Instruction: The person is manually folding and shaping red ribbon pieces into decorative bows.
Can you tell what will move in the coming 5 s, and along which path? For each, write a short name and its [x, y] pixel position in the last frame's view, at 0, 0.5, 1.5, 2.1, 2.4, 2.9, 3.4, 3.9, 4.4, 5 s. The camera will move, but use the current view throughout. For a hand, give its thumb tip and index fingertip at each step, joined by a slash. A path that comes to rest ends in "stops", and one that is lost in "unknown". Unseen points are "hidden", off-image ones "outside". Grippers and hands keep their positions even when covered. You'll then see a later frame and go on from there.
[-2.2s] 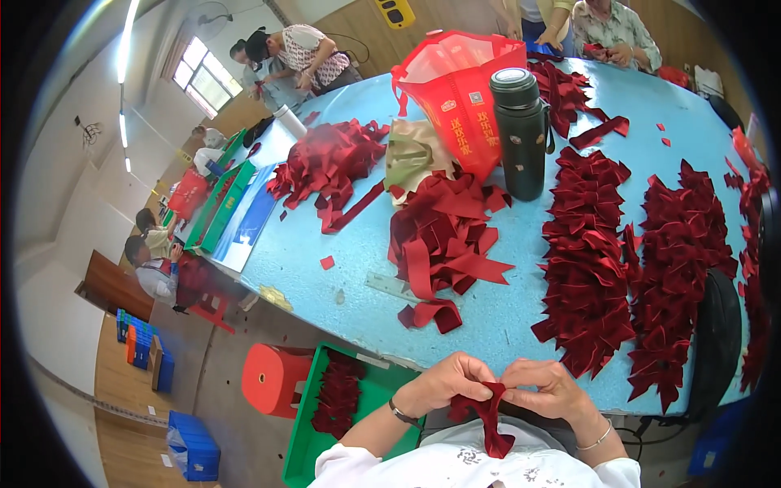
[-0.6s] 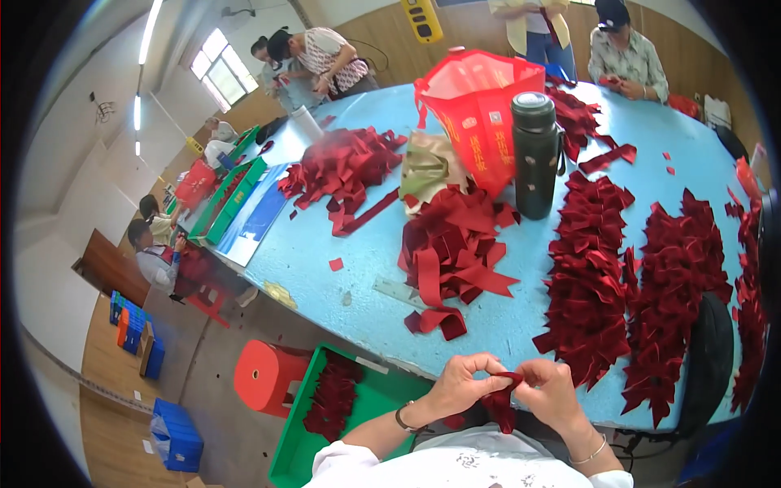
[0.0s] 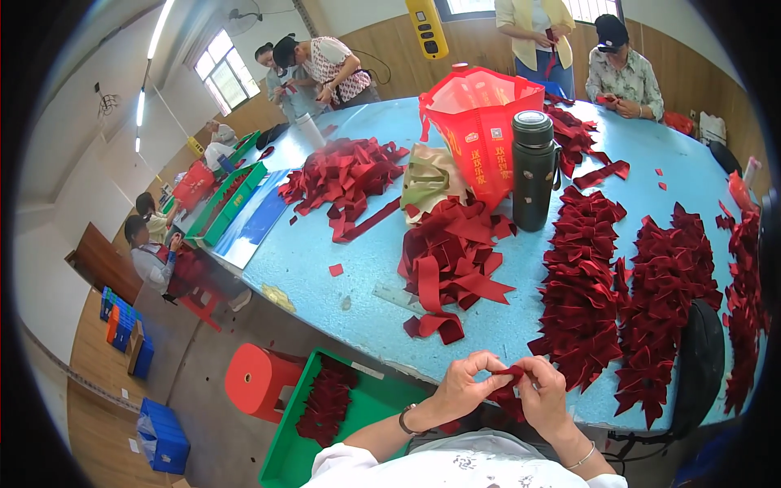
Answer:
dark red velvet ribbon bow: [509, 392] [499, 384] [512, 386] [513, 373] [507, 374] [499, 375] [498, 372] [504, 377] [509, 383] [511, 373]
right hand: [518, 373]/[518, 368] [520, 379]/[518, 372] [518, 365]/[519, 363] [539, 351]/[536, 352] [534, 355]/[531, 354] [533, 356]/[528, 355] [525, 363]/[517, 367] [535, 367]/[529, 376] [533, 376]/[525, 383] [546, 363]/[554, 359]

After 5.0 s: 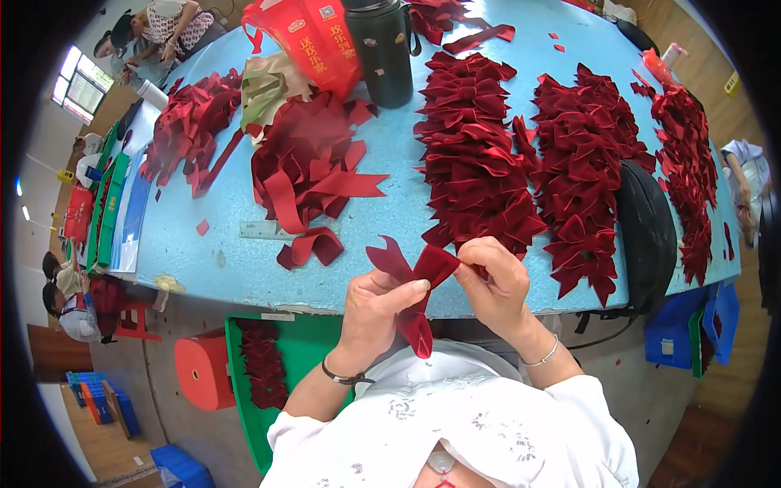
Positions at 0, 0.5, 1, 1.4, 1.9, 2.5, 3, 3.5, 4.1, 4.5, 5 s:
dark red velvet ribbon bow: [414, 288] [398, 282] [422, 290] [427, 304] [423, 305] [422, 297] [425, 308] [406, 285] [413, 295] [411, 284] [397, 263]
left hand: [419, 285]/[419, 284] [410, 282]/[410, 274] [432, 295]/[433, 285] [432, 309]/[435, 301] [421, 319]/[429, 293] [419, 300]/[426, 288] [423, 305]/[424, 300] [402, 286]/[401, 278] [422, 299]/[426, 299] [418, 285]/[421, 285] [401, 251]/[404, 249]
right hand: [455, 264]/[463, 258] [460, 259]/[461, 246] [442, 267]/[443, 265] [446, 268]/[441, 256] [440, 286]/[432, 273] [438, 289]/[430, 273] [425, 278]/[429, 272] [448, 254]/[442, 249] [432, 262]/[427, 261] [431, 243]/[423, 249] [443, 272]/[436, 269]

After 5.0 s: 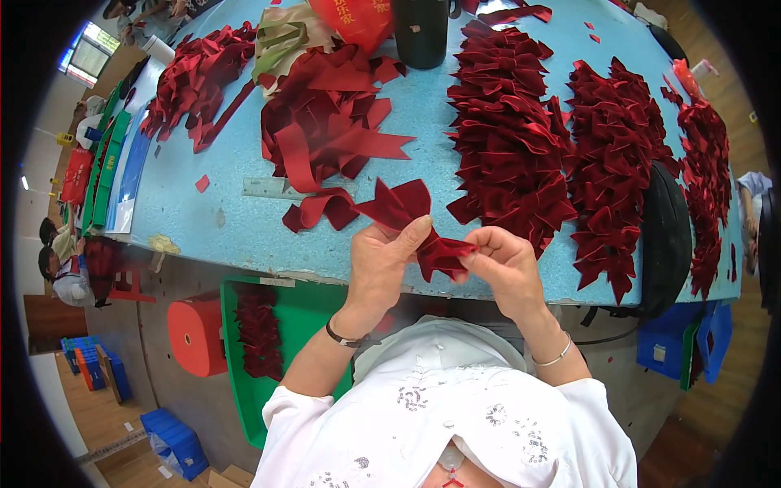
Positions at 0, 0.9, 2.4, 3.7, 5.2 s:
dark red velvet ribbon bow: [421, 235] [449, 252] [437, 259] stops
left hand: [428, 223]/[429, 221] [394, 249]/[400, 235] [428, 265]/[431, 274] [435, 258]/[440, 252] [437, 268]/[441, 259]
right hand: [470, 250]/[462, 246] [489, 233]/[480, 234] [463, 240]/[450, 249] [461, 238]/[455, 235] [460, 253]/[456, 245]

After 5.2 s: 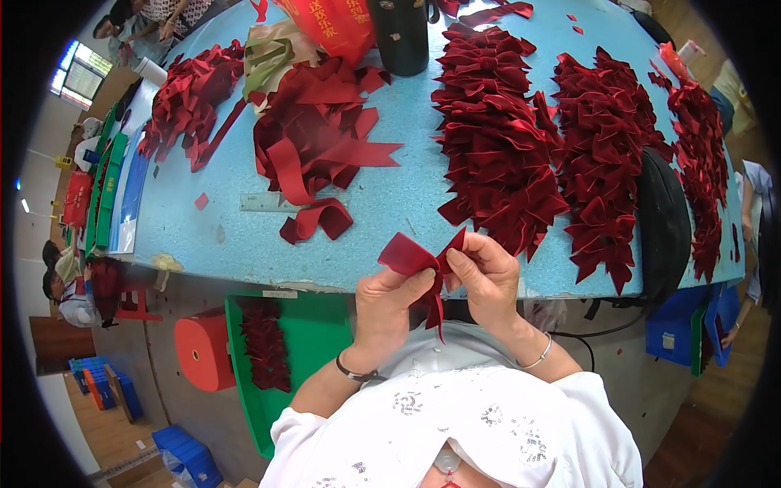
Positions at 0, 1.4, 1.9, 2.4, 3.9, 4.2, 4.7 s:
dark red velvet ribbon bow: [433, 267] [436, 270] [434, 268] [438, 265] [434, 254] [434, 252] [426, 246]
left hand: [429, 272]/[433, 263] [419, 293]/[414, 250] [417, 298]/[418, 269] [423, 298]/[419, 294] [416, 236]/[420, 230] [431, 249]/[436, 240] [422, 244]/[421, 248]
right hand: [451, 255]/[447, 247] [443, 285]/[433, 257] [441, 283]/[430, 262] [427, 271]/[433, 261] [429, 264]/[432, 252] [448, 230]/[444, 227] [444, 213]/[438, 217]

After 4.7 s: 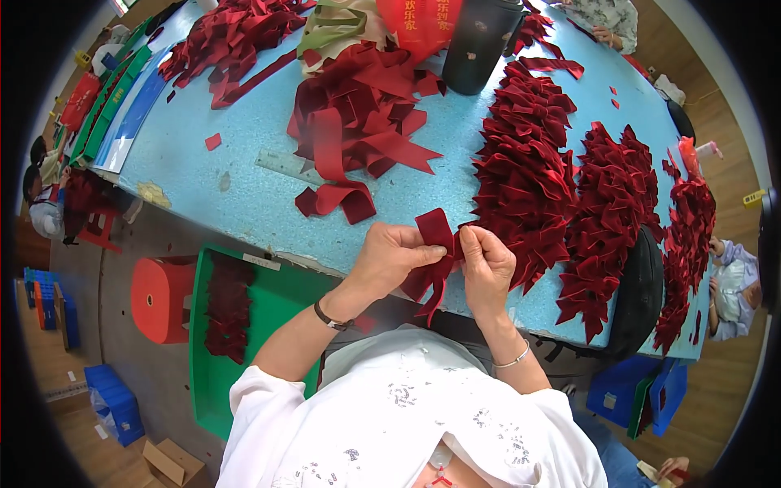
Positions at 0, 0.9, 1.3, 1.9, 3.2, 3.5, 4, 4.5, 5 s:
dark red velvet ribbon bow: [441, 255] [442, 258] [442, 258] [441, 246] [441, 343] [450, 349] [461, 348] [499, 359] [503, 381]
left hand: [439, 252]/[435, 256] [450, 258]/[449, 257] [450, 254]/[450, 254] [446, 243]/[444, 245] [446, 348]/[446, 328] [455, 352]/[462, 346] [458, 346]/[462, 331] [488, 382]/[500, 353] [479, 398]/[492, 369]
right hand: [467, 230]/[458, 232] [464, 232]/[456, 229] [467, 228]/[460, 223] [469, 236]/[466, 235] [466, 349]/[465, 341] [490, 342]/[476, 346] [512, 353]/[501, 339] [506, 369]/[504, 360] [512, 380]/[504, 373]

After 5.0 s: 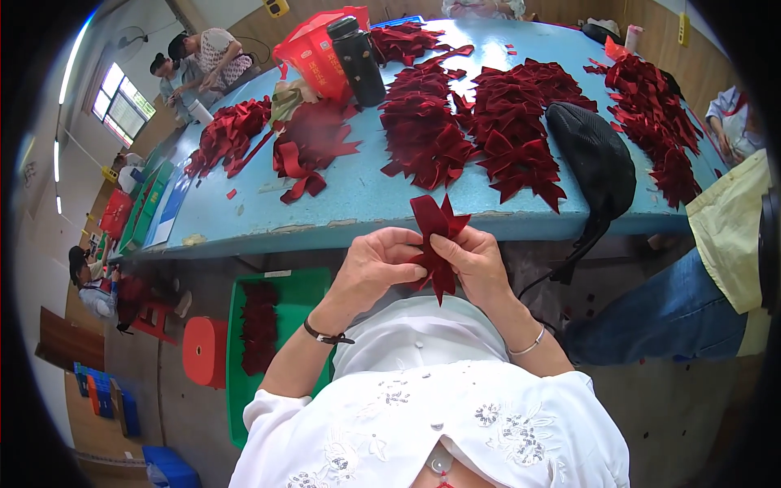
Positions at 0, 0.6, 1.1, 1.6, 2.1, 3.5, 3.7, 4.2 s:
dark red velvet ribbon bow: [437, 244] [406, 224] [346, 200] [342, 200] [345, 204] [334, 207] [333, 196] [336, 202]
left hand: [421, 269]/[424, 239] [376, 232]/[378, 221] [328, 205]/[331, 202] [332, 208]/[337, 205] [331, 213]/[328, 209] [317, 195]/[313, 189] [323, 192]/[325, 188] [325, 196]/[334, 194]
right hand: [440, 235]/[432, 234] [411, 215]/[407, 216] [370, 187]/[370, 184] [350, 199]/[347, 189] [351, 207]/[343, 194] [333, 193]/[342, 194] [337, 183]/[343, 184] [347, 186]/[345, 178]

